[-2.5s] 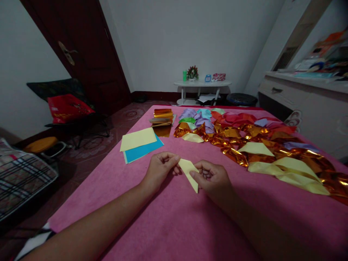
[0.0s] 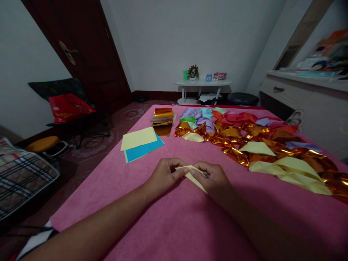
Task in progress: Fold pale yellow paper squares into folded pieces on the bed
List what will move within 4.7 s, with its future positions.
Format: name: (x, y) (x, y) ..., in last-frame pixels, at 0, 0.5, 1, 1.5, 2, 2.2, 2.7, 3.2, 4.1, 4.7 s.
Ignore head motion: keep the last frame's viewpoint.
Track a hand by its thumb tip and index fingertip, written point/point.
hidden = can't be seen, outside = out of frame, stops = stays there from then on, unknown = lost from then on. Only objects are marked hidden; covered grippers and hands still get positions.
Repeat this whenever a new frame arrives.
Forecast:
folded pale yellow paper piece: (192, 174) (193, 175) (194, 175) (189, 167) (188, 166) (190, 164) (190, 162) (186, 161) (189, 165) (191, 166)
left hand: (190, 169)/(189, 173) (190, 169)/(189, 173) (190, 169)/(189, 174) (183, 160)/(183, 166) (184, 159)/(185, 168) (185, 159)/(185, 157) (187, 165)/(188, 158) (186, 161)/(186, 160) (181, 166)/(189, 161) (183, 165)/(189, 163)
right hand: (191, 170)/(192, 178) (190, 170)/(193, 179) (191, 170)/(191, 177) (193, 167)/(194, 176) (195, 165)/(193, 163) (198, 162)/(197, 159) (201, 158)/(198, 160) (194, 164)/(192, 164) (191, 168)/(191, 164) (192, 169)/(189, 164)

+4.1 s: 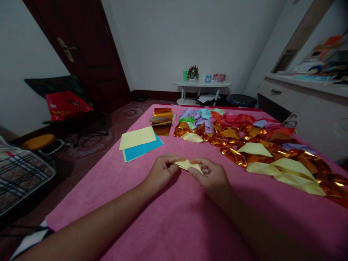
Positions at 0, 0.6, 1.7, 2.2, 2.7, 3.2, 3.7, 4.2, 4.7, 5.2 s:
folded pale yellow paper piece: (188, 165) (189, 166) (188, 168) (188, 171) (188, 174) (187, 170) (186, 170) (191, 166) (189, 166) (185, 164)
left hand: (180, 166)/(188, 161) (181, 165)/(187, 163) (182, 164)/(176, 171) (180, 170)/(176, 174) (184, 170)/(176, 179) (181, 160)/(175, 176) (182, 160)/(178, 176) (182, 163)/(175, 175) (182, 162)/(176, 176) (175, 155)/(171, 168)
right hand: (190, 168)/(189, 164) (190, 169)/(188, 164) (196, 166)/(201, 171) (194, 168)/(198, 173) (194, 167)/(202, 180) (194, 165)/(200, 180) (194, 164)/(196, 179) (197, 162)/(203, 177) (197, 162)/(198, 172) (195, 164)/(193, 168)

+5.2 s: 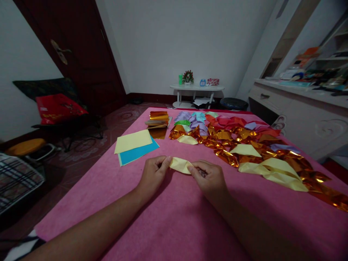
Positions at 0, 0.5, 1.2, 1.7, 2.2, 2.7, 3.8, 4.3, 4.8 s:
folded pale yellow paper piece: (180, 165) (172, 171) hidden hidden (168, 148) stops
stack of pale yellow paper squares: (133, 141) (133, 141) (133, 141) (133, 141) (135, 140) (125, 128) (145, 152) (143, 150) (126, 149)
left hand: (171, 157)/(166, 171) (148, 144)/(155, 154) (161, 146)/(164, 158) (170, 152)/(172, 164) (148, 148)/(142, 134) (122, 134)/(127, 134) (148, 166)/(150, 160) (147, 158)/(146, 162) (149, 156)/(142, 162)
right hand: (190, 166)/(188, 170) (185, 168)/(183, 171) (174, 163)/(172, 165) (174, 160)/(172, 151) (175, 161)/(178, 166) (175, 161)/(178, 167) (175, 161)/(175, 166) stops

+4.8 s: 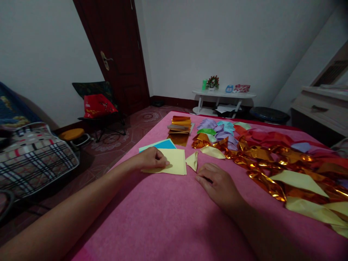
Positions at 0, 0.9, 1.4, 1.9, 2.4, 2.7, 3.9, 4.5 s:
pale yellow paper square: hidden (176, 165) (174, 166) (186, 180) (208, 163) (206, 163) (191, 168) (170, 183)
left hand: (170, 164)/(162, 169) (175, 161)/(181, 165) (173, 141)/(173, 141) (186, 147)/(181, 149) (196, 162)/(201, 151) (193, 160)/(199, 157) (195, 155)/(193, 155) (169, 155)/(168, 156)
right hand: (199, 175)/(198, 181) (199, 176)/(199, 182) (197, 179)/(193, 172) (201, 173)/(197, 177) (217, 160)/(212, 160) (216, 161)/(212, 161) (204, 167)/(204, 159) (187, 195)/(182, 181)

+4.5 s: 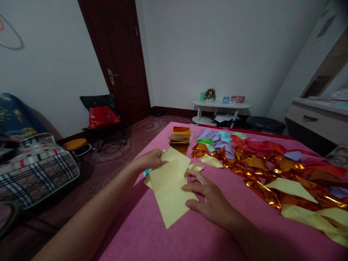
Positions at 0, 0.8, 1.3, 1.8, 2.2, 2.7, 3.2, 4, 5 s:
folded pale yellow paper piece: (195, 168) (185, 157) (184, 150) (184, 150) (187, 150) (190, 153) (201, 146) (255, 163) (255, 163)
pale yellow paper square: (172, 191) (172, 203) (172, 203) (172, 203) (172, 203) (172, 203) (172, 203) (205, 169) (210, 197)
pale yellow paper square: (177, 157) (160, 162) (155, 164) (156, 158) stops
left hand: (170, 164)/(169, 166) (156, 164)/(161, 153) (153, 158)/(151, 158) (179, 152)/(183, 141) (185, 154)/(185, 147) (187, 159)/(185, 154) (197, 150)/(193, 153) (191, 174)/(195, 154) (204, 203)/(213, 191)
right hand: (188, 203)/(182, 189) (189, 203)/(186, 205) (190, 201)/(187, 204) (190, 200)/(187, 203) (189, 199)/(187, 202) (189, 200)/(186, 202) (188, 201)/(185, 201) (216, 175)/(214, 166) (221, 206)/(217, 193)

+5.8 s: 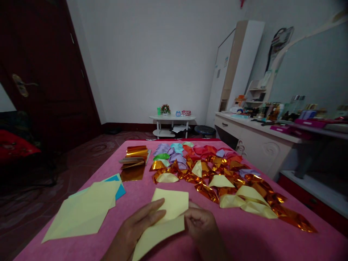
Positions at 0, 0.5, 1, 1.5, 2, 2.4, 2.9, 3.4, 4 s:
pale yellow paper square: (165, 218) (171, 210) (167, 220) (168, 233) (168, 222) (170, 222) (169, 222) (169, 220) (172, 217)
left hand: (159, 241)/(167, 213) (159, 236)/(170, 218) (160, 226)/(164, 218) (164, 227)/(164, 237) (155, 214)/(163, 212) (156, 214)/(164, 212) (154, 214)/(159, 214) (155, 215)/(154, 218) (154, 215)/(154, 223)
right hand: (178, 217)/(178, 228) (174, 225)/(170, 223) (174, 222)/(170, 229) (179, 214)/(183, 229) (183, 207)/(183, 222) (184, 208)/(183, 221) (183, 210)/(186, 214) (185, 208)/(185, 209) (186, 206)/(188, 209)

